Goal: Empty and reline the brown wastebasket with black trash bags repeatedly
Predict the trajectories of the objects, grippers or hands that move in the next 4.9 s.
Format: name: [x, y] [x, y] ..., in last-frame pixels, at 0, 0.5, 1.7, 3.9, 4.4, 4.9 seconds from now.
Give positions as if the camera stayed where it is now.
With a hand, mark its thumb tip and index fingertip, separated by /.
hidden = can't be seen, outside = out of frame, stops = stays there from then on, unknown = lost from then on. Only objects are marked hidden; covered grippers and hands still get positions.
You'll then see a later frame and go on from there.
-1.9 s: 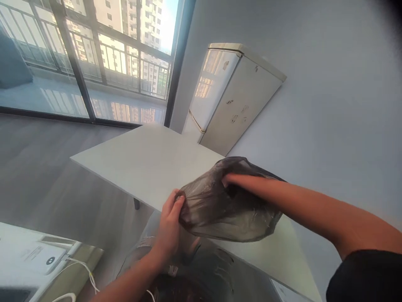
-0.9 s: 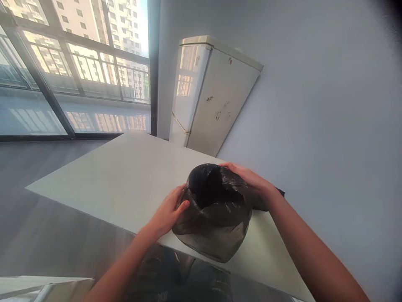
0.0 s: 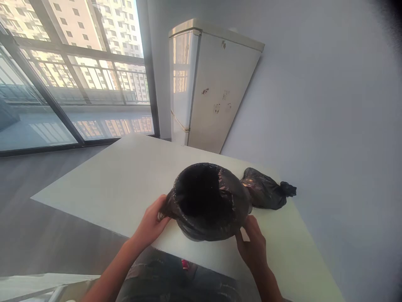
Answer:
left hand: [168, 212]/[173, 201] [166, 213]/[168, 200] [164, 206]/[169, 194] [166, 206]/[170, 201] [163, 204]/[169, 201] [149, 209]/[154, 208]
right hand: [235, 224]/[233, 219] [257, 214]/[258, 202] unknown

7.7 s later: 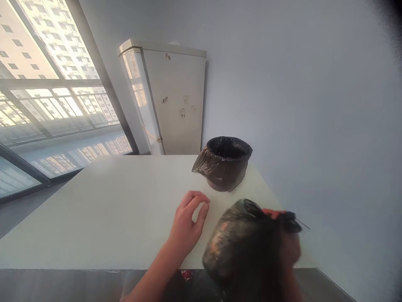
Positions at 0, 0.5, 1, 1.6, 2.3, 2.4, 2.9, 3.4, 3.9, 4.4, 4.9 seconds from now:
crumpled black trash bag: hidden [159, 210] [159, 207] [158, 214] [147, 230] [145, 229] [150, 236] [153, 230] [134, 237] [134, 237] [123, 249]
clear plastic bottle with teal cap: hidden hidden hidden hidden hidden hidden hidden [180, 214] [160, 231] [107, 227] [115, 191]
left hand: [205, 204]/[209, 202] [147, 195]/[150, 195] [116, 209]/[123, 203] [126, 213]/[131, 209] [119, 218]/[125, 212] [120, 218]/[128, 211] [122, 218]/[128, 212] [126, 219]/[129, 213] [97, 233]/[103, 223] [106, 256]/[117, 238] [126, 201]/[113, 197]

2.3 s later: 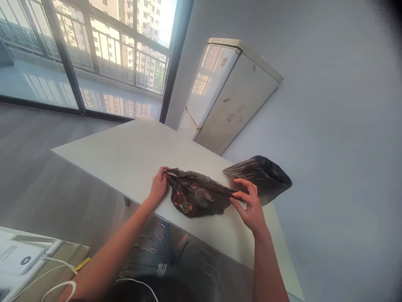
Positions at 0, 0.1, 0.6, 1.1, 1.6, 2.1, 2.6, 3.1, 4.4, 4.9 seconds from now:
crumpled black trash bag: [197, 194] [197, 192] [194, 199] [196, 197] [210, 193] [210, 193] [200, 197] [197, 196] [207, 200] [209, 197]
clear plastic bottle with teal cap: hidden hidden hidden [214, 196] [219, 200] [178, 176] [165, 151] [171, 148] stops
orange soda can: hidden hidden [209, 189] [209, 189] [209, 189] [209, 189] [209, 189] [204, 189] [193, 161] [178, 166]
left hand: [166, 174]/[170, 171] [167, 174]/[172, 172] [167, 175]/[171, 173] [168, 176]/[171, 173] [164, 176]/[167, 171] [177, 195]/[178, 187] [169, 163]/[162, 155] [180, 174]/[180, 166] [185, 182]/[189, 179] [184, 184]/[188, 181]
right hand: [231, 196]/[230, 199] [229, 203]/[227, 206] [216, 208]/[208, 194] [216, 204]/[215, 193] [230, 203]/[228, 193] [226, 196]/[228, 188] [207, 211]/[200, 210] [204, 199]/[200, 197] [190, 166]/[196, 155] [175, 171]/[180, 162]

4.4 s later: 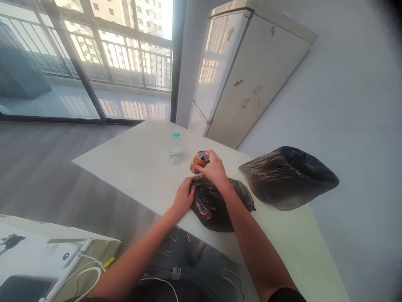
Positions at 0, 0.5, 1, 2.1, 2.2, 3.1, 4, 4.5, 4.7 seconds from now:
crumpled black trash bag: [219, 207] [221, 203] [223, 202] [223, 202] [223, 203] [217, 197] [220, 200] [222, 202] [224, 201]
orange soda can: [199, 162] [184, 168] [193, 160] stops
clear plastic bottle with teal cap: hidden hidden hidden [223, 180] [226, 182] [250, 205] [159, 167] stops
left hand: [194, 185]/[199, 181] [194, 186]/[198, 183] [194, 186]/[198, 184] [202, 188]/[202, 178] [201, 188]/[202, 179] [184, 192]/[196, 185] [167, 177]/[153, 168] [194, 203]/[195, 198] [191, 201]/[194, 194]
right hand: [198, 166]/[204, 153] [182, 173]/[187, 163] [192, 165]/[196, 156] [227, 187]/[221, 175] [227, 189]/[224, 177] [247, 209]/[239, 200] [223, 196]/[214, 188] [213, 203]/[208, 196] [213, 205]/[214, 200]

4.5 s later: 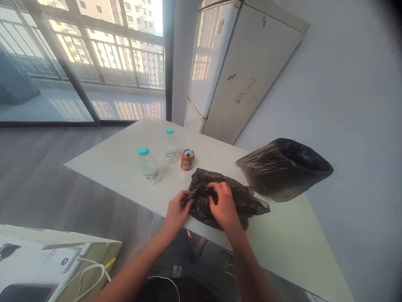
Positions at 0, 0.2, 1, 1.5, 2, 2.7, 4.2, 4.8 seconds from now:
crumpled black trash bag: [220, 197] [222, 196] [230, 209] [258, 223] [258, 223] [242, 225] [237, 212] [248, 212]
orange soda can: hidden hidden [258, 208] [222, 205] [182, 186] [175, 180] stops
left hand: [192, 200]/[193, 195] [189, 198]/[192, 191] [202, 191]/[206, 188] [197, 212]/[203, 193] [180, 195]/[179, 184] [228, 229]/[218, 224] [214, 212]/[213, 191] [203, 190]/[208, 188]
right hand: [211, 199]/[205, 192] [211, 201]/[212, 195] [258, 221]/[263, 204] [227, 217]/[232, 199] [184, 197]/[188, 178] [248, 209]/[246, 211] [245, 231]/[242, 217] [243, 269]/[232, 243]

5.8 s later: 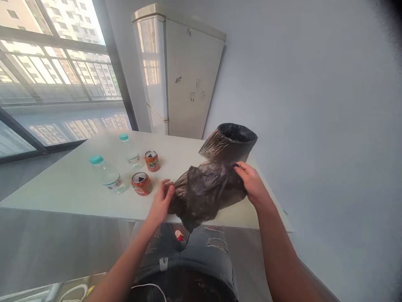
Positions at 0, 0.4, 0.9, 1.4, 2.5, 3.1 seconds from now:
crumpled black trash bag: [206, 192] [206, 198] [202, 195] [201, 196] [196, 193] [193, 195]
left hand: [173, 187]/[172, 183] [167, 174]/[167, 169] [192, 187]/[188, 176] [203, 179]/[202, 169] [192, 199]/[190, 182] [196, 219]/[198, 210]
right hand: [235, 164]/[233, 170] [240, 170]/[238, 175] [230, 183]/[232, 181] [208, 184]/[208, 175] [211, 213]/[205, 199] [227, 215]/[225, 207]

